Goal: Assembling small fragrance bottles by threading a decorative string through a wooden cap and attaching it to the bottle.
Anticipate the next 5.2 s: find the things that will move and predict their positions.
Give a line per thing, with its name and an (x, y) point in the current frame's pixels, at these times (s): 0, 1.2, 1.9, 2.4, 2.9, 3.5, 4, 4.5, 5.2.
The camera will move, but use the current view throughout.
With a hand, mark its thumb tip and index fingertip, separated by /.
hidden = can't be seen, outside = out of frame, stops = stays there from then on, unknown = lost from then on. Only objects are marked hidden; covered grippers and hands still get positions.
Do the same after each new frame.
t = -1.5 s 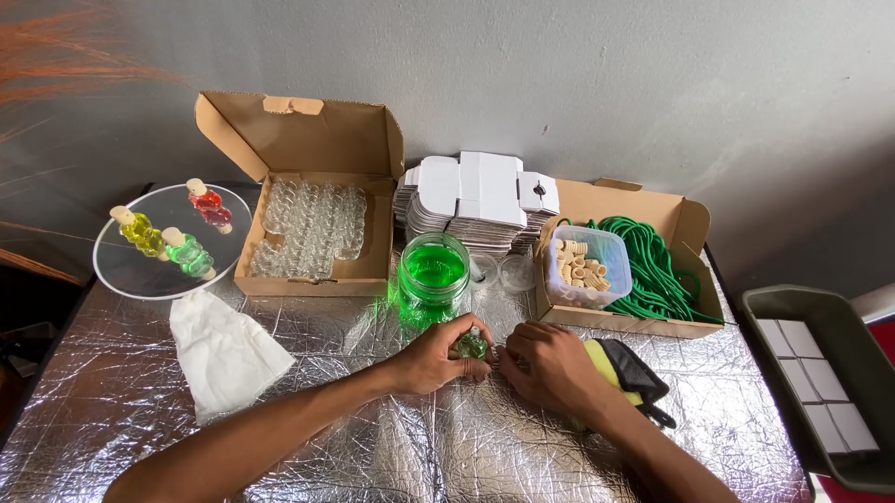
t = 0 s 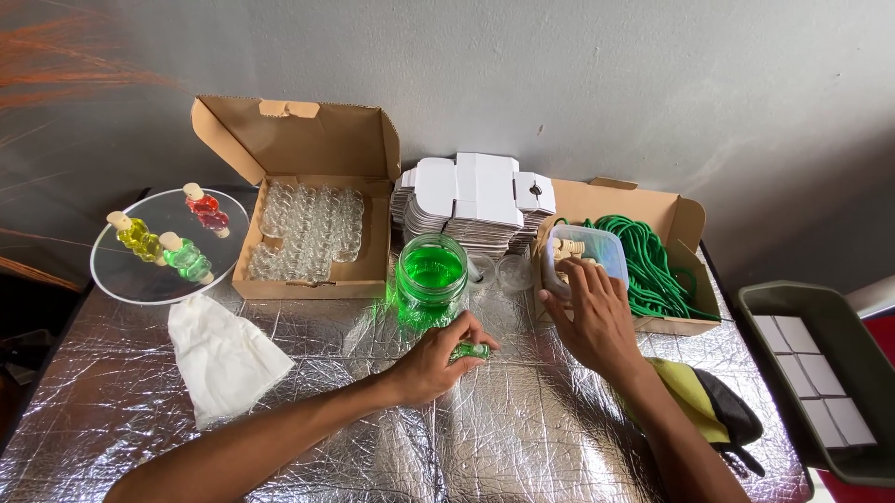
length of green cord: hidden hidden hidden hidden hidden (651, 274) (622, 284) (554, 333) (539, 369)
left hand: (481, 358)/(478, 352) (476, 359)/(493, 360) (471, 347)/(482, 313) (475, 342)/(479, 330) (480, 347)/(482, 336) (480, 345)/(483, 336) (482, 349)/(484, 338) (482, 358)/(478, 344) (487, 359)/(467, 348)
right hand: (540, 295)/(559, 272) (555, 290)/(564, 262) (495, 372)/(488, 354) (548, 318)/(538, 318) (641, 263)/(628, 287) (640, 266)/(644, 273) (656, 280)/(642, 254) (515, 379)/(508, 376) (487, 437)/(483, 439)

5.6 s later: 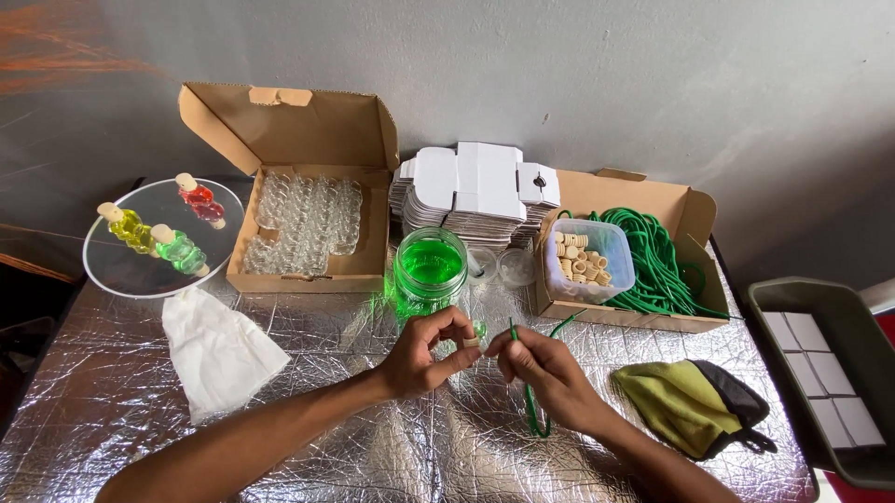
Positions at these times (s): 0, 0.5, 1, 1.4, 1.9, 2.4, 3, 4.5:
length of green cord: (536, 416) (533, 404) (497, 391) stops
left hand: (478, 355)/(469, 348) (478, 347)/(486, 334) (477, 345)/(486, 331) (475, 341)/(489, 328) (481, 352)/(489, 340) (480, 352)/(484, 345) (483, 355)/(487, 350) (481, 351)/(483, 353)
right hand: (509, 347)/(487, 357) (510, 341)/(504, 344) (514, 338)/(511, 338) (504, 339)/(498, 327) (515, 333)/(513, 335) (513, 342)/(508, 346) (506, 346)/(502, 347) (501, 344)/(496, 338)

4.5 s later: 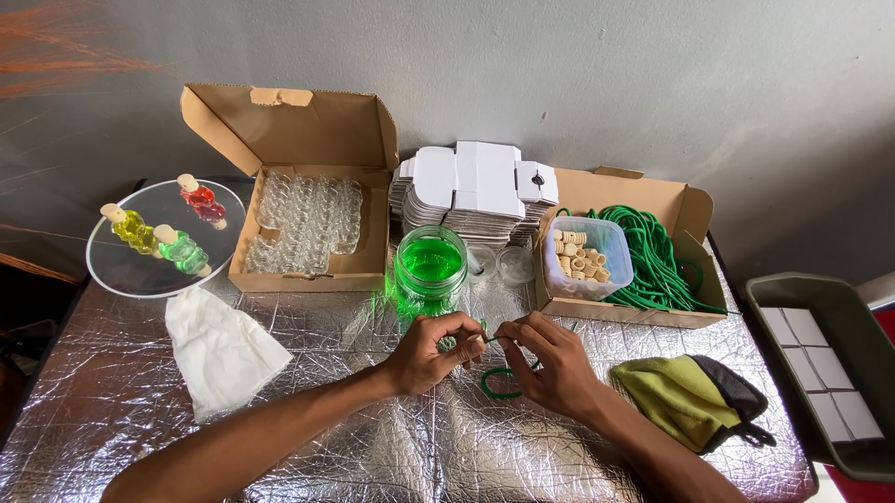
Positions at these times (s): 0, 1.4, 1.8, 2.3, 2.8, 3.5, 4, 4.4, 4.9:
left hand: (482, 348)/(484, 350) (484, 350)/(487, 339) (486, 348)/(486, 334) (484, 348)/(487, 333) (486, 353)/(486, 338) (485, 352)/(485, 334) stops

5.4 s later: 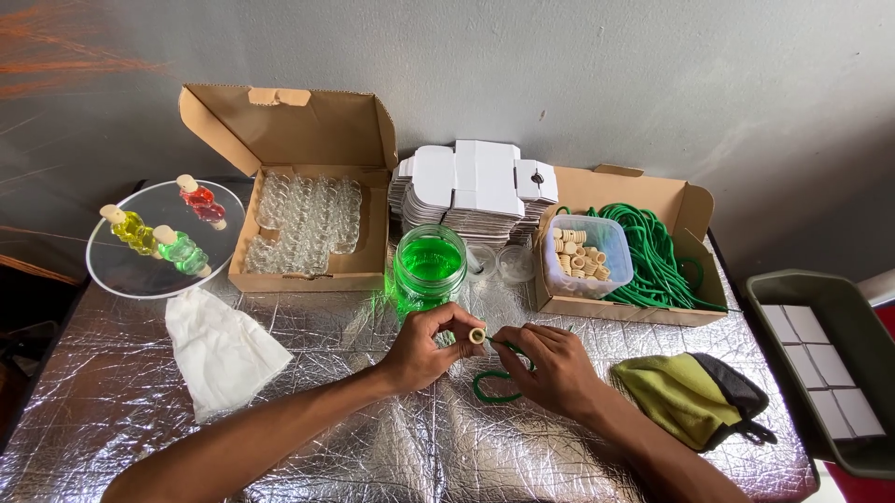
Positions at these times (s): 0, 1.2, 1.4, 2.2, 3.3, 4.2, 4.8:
length of green cord: (491, 390) (497, 404) (497, 404) (516, 430) (521, 431) stops

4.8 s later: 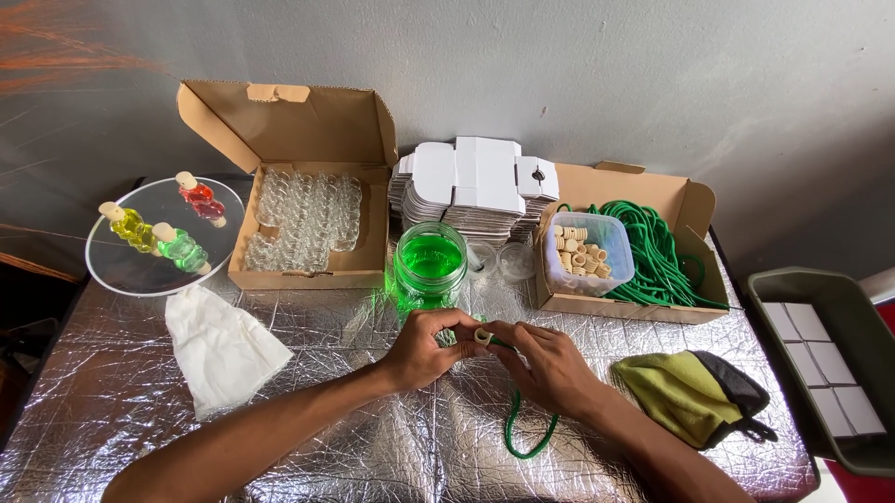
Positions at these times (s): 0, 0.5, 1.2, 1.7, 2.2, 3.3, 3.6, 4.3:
wooden bottle cap: (482, 337) (484, 340) (484, 340) (483, 336) (482, 340) (484, 346) (480, 345) (478, 354)
left hand: (486, 352)/(485, 339) (490, 356)/(488, 342) (488, 354)/(487, 344) (488, 354)/(489, 341) (486, 353)/(488, 343) (478, 347)/(479, 346) (475, 338)/(470, 345) (472, 336)/(470, 355)
right hand: (494, 352)/(488, 327) (490, 354)/(484, 329) (493, 353)/(488, 331) (502, 348)/(504, 338) (497, 349)/(495, 332) (496, 350)/(486, 333) (488, 360)/(489, 332) (487, 363)/(484, 345)

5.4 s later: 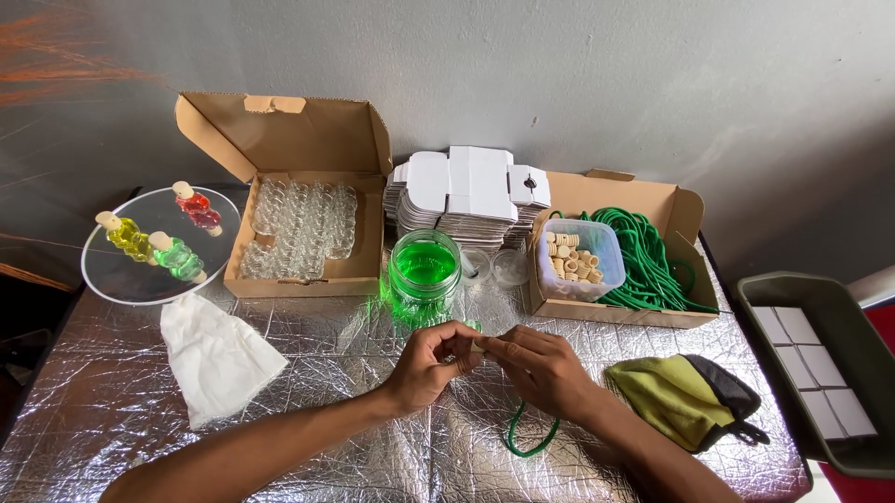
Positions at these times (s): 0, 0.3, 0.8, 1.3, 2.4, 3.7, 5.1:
wooden bottle cap: (477, 347) (480, 350) (483, 359) (478, 363) (492, 360) (490, 366) (487, 370)
length of green cord: (524, 430) (524, 429) (526, 433) (526, 439) (529, 436) (532, 437) (538, 449)
left hand: (478, 362)/(483, 351) (483, 367)/(480, 359) (478, 357)/(477, 356) (462, 362)/(474, 365) (478, 362)/(477, 370) (475, 368)/(476, 375) (481, 355)/(483, 367)
right hand: (495, 355)/(481, 339) (493, 355)/(489, 347) (498, 358)/(493, 352) (491, 366)/(485, 358) (518, 363)/(496, 354) (496, 372)/(492, 367) (485, 388)/(485, 373)

